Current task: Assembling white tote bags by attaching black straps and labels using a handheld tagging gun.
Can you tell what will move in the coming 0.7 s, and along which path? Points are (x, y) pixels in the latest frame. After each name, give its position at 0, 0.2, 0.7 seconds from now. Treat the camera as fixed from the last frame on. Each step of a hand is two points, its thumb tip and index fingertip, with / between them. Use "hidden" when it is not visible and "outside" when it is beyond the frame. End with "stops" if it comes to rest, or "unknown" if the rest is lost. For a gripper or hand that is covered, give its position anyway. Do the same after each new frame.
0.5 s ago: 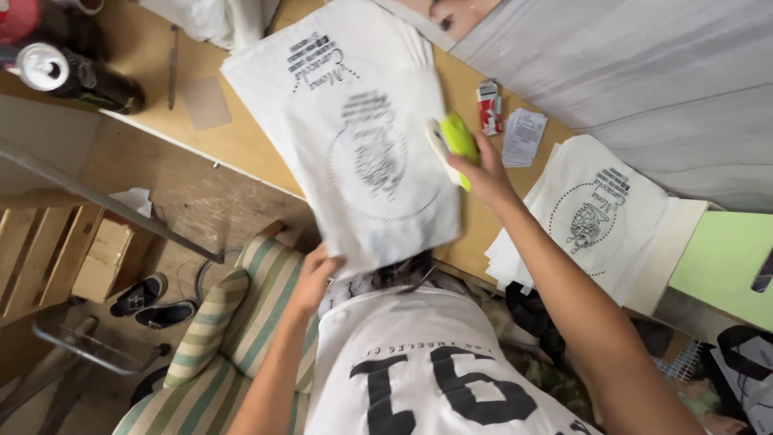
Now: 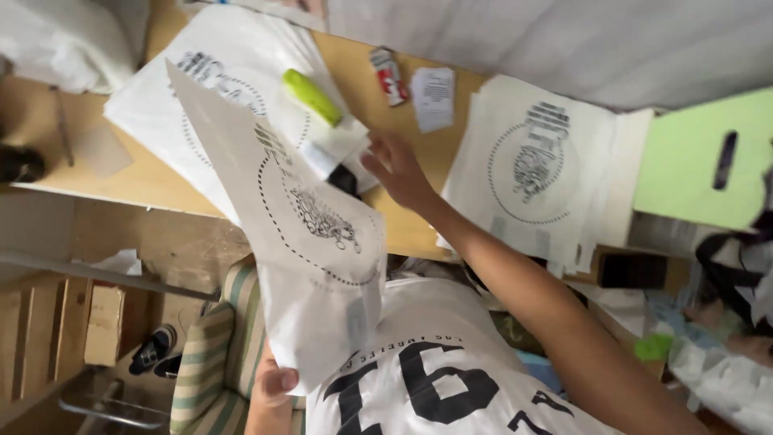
white printed tote bag: (312, 230) (394, 255) (535, 197)
left hand: (295, 375)/(299, 318) (353, 353)/(362, 298) (456, 258)/(462, 252)
right hand: (365, 158)/(372, 143) (452, 218)/(425, 220) (593, 205)/(603, 201)

